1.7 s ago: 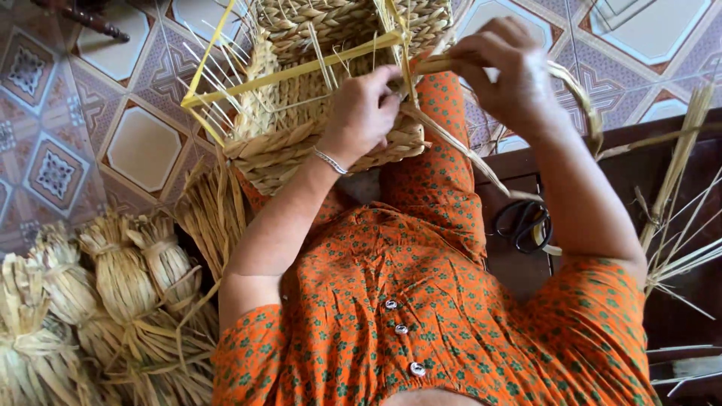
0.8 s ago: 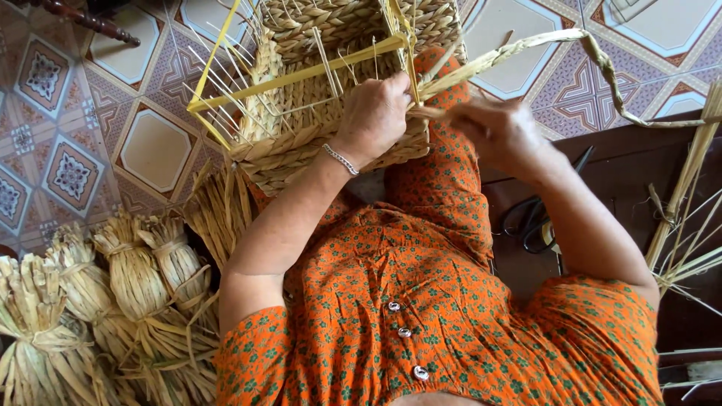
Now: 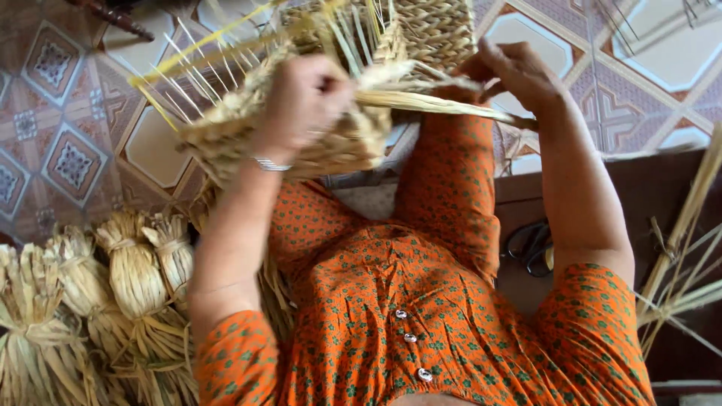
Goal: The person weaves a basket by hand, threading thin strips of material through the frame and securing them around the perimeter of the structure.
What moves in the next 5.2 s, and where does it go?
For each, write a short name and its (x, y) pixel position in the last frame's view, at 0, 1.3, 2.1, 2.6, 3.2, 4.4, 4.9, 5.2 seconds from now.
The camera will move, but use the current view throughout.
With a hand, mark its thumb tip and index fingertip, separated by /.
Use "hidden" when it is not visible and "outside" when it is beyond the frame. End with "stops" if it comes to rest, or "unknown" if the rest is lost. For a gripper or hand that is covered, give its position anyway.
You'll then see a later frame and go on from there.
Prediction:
woven rectangular basket: (299, 96) (381, 76) (366, 72) (367, 70) (375, 75) (383, 69) (383, 68) (375, 70)
long dried fibre strand: (440, 105) (394, 152) (377, 160) (376, 178) (371, 175) (387, 64) (475, 107) (463, 113)
short dried fibre strand: (417, 73) (327, 68) (307, 95) (318, 94) (353, 128) (332, 117) (360, 125) (363, 130)
left hand: (348, 77)/(346, 93) (273, 108)/(252, 86) (291, 116)/(298, 106) (299, 109)/(294, 106) (295, 95)/(289, 92) (309, 111)/(309, 116) (326, 117)/(317, 106) (302, 106)/(299, 100)
right hand: (474, 54)/(463, 72) (490, 83)/(519, 60) (304, 87)/(321, 90) (321, 81)/(329, 89) (320, 113)/(338, 115) (304, 78)/(310, 87) (333, 85)/(336, 89) (321, 92)/(336, 86)

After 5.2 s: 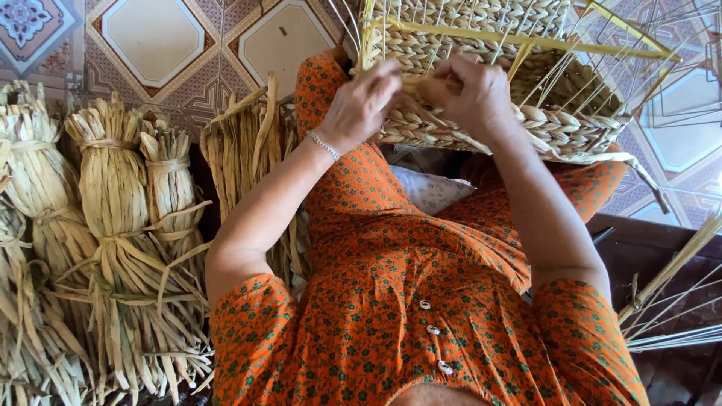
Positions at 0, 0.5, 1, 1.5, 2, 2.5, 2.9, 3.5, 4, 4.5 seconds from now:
long dried fibre strand: (570, 158) (567, 168) (570, 158) (499, 168) (560, 180) (570, 172) (570, 122) (579, 126) (588, 159) (589, 160)
short dried fibre strand: (451, 133) (439, 116) (453, 103) (442, 91) (449, 93) (462, 110) (448, 117) (460, 143) (477, 119) (480, 96)
left hand: (395, 83)/(402, 77) (401, 63)/(404, 56) (424, 66)/(425, 73) (425, 104)/(421, 95) (406, 82)/(408, 87) (424, 68)/(440, 56) (425, 105)/(435, 102) (429, 91)/(430, 96) (443, 68)/(464, 54) (448, 95)/(458, 100)
right hand: (427, 78)/(443, 77) (432, 95)/(448, 101) (439, 115)/(433, 101) (448, 80)/(452, 86) (439, 87)/(461, 99) (458, 128)/(477, 120) (465, 98)/(479, 98) (457, 89)/(483, 88) (461, 127)/(479, 112) (492, 85)/(493, 87)

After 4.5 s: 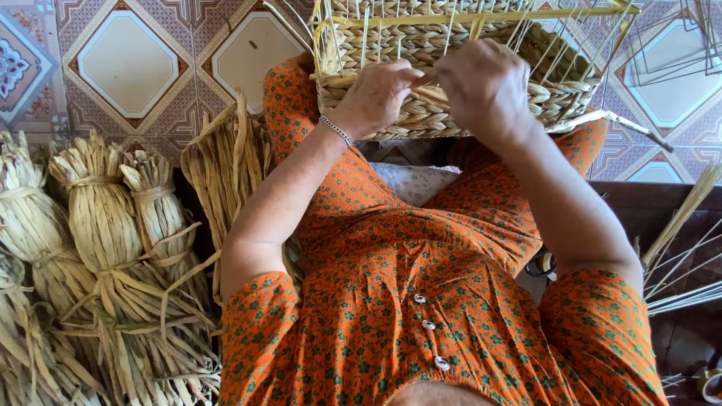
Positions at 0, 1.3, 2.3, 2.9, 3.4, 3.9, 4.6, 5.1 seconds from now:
woven rectangular basket: (457, 62) (455, 74) (439, 39) (437, 43) (451, 47) (481, 60) stops
long dried fibre strand: (564, 124) (558, 132) (496, 102) (503, 101) (515, 110) (559, 125) stops
short dried fibre strand: (434, 79) (463, 121) (412, 99) (418, 100) (431, 105) hidden hidden hidden
bunch of thin bamboo sticks: (680, 299) (680, 299) (680, 299) (649, 287) (616, 251) (616, 246) (591, 243) (678, 254)
single thin bamboo stick: hidden hidden hidden hidden (579, 225) (630, 229) (607, 229) (564, 169)
left hand: (411, 84)/(421, 87) (416, 65)/(418, 51) (377, 62)/(376, 60) (381, 62)/(380, 59) (397, 65)/(396, 41) (548, 208)/(571, 187) (545, 182)/(543, 184) (412, 96)/(411, 101)
right hand: (445, 66)/(446, 67) (513, 106)/(529, 106) (627, 211)/(618, 223) (608, 250)/(606, 247) (556, 219)/(546, 214) (569, 215)/(559, 211) (593, 254)/(590, 254) (627, 257)/(667, 247)

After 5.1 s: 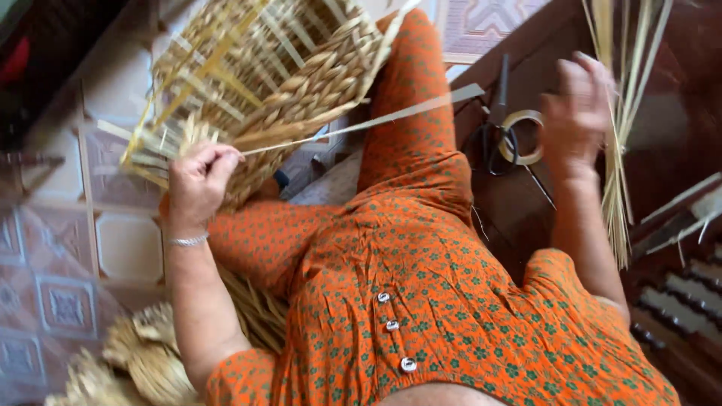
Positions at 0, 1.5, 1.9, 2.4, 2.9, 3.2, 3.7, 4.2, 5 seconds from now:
woven rectangular basket: (259, 90) (265, 82) (266, 85) (276, 79) (276, 81) (274, 78) (281, 78) (276, 77) (281, 72)
long dried fibre strand: (367, 79) (378, 63) (375, 64) (368, 15) outside outside outside (394, 61) (441, 80)
short dried fibre strand: hidden (290, 130) (273, 129) (274, 101) (293, 107) (304, 112) (303, 108) (323, 103) hidden
single thin bamboo stick: (355, 126) (167, 130) (177, 111) (168, 110) stops
left hand: (231, 154)/(236, 157) (229, 124)/(227, 125) (235, 113)/(236, 122) (226, 114)/(230, 121) (256, 120)/(243, 98) (257, 104)/(245, 95) (244, 98)/(233, 92) (235, 91)/(203, 79) (245, 86)/(238, 86)
right hand: (545, 113)/(563, 81) (206, 98)/(206, 96) (262, 136)/(264, 116) (268, 90)/(287, 70) (245, 85)/(241, 85) (241, 61)/(254, 50) (272, 91)/(292, 72) (373, 67)/(384, 61) (254, 78)/(238, 63)

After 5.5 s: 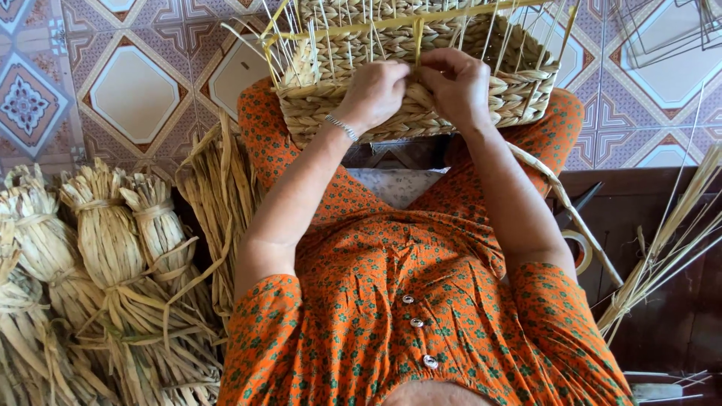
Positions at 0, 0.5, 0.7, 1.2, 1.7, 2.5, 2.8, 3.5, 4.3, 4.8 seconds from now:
long dried fibre strand: (544, 171) (522, 162) (522, 159) (440, 105) (534, 145) (534, 145) (534, 145) (595, 118) (609, 56) (585, 78)
long dried fibre strand: hidden (231, 185) (231, 185) (224, 189) (206, 205) (467, 102) (604, 47) (564, 174) (522, 124) (508, 125)
left hand: (401, 76)/(407, 81) (212, 167)/(216, 160) (210, 200)/(211, 197) (224, 195)/(211, 198) (215, 212)/(212, 209) (247, 187)/(235, 173) (391, 113)/(400, 98) (422, 84)/(430, 80) (465, 98)/(461, 82) (445, 76)/(447, 80)
right hand: (424, 68)/(427, 56) (426, 87)/(423, 82) (424, 90)/(422, 85) (423, 105)/(413, 99) (321, 166)/(313, 155) (619, 66)/(619, 64) (598, 73)/(602, 68) (458, 73)/(466, 68) (512, 36)/(519, 37) (466, 69)/(500, 56)

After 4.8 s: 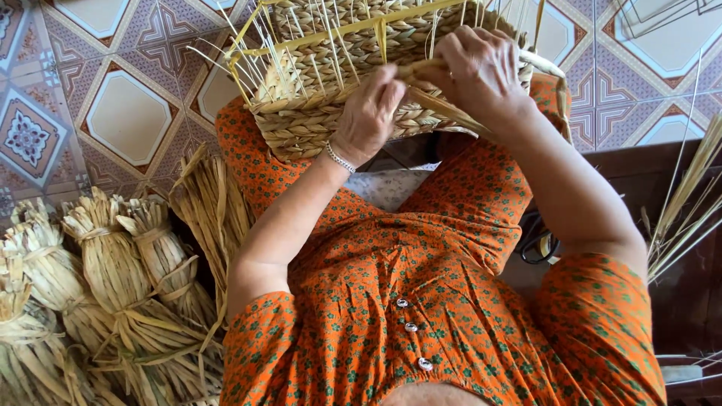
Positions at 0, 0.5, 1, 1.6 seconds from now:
long dried fibre strand: (541, 64) (518, 180) (524, 186) (497, 163)
long dried fibre strand: (468, 122) (529, 219) (552, 181) (491, 24)
left hand: (398, 82)/(399, 86) (407, 52)/(407, 22) (409, 61)/(425, 48) (441, 101)/(442, 53)
right hand: (414, 73)/(445, 57) (443, 90)/(451, 75) (479, 93)/(487, 91) (474, 29)/(482, 37)

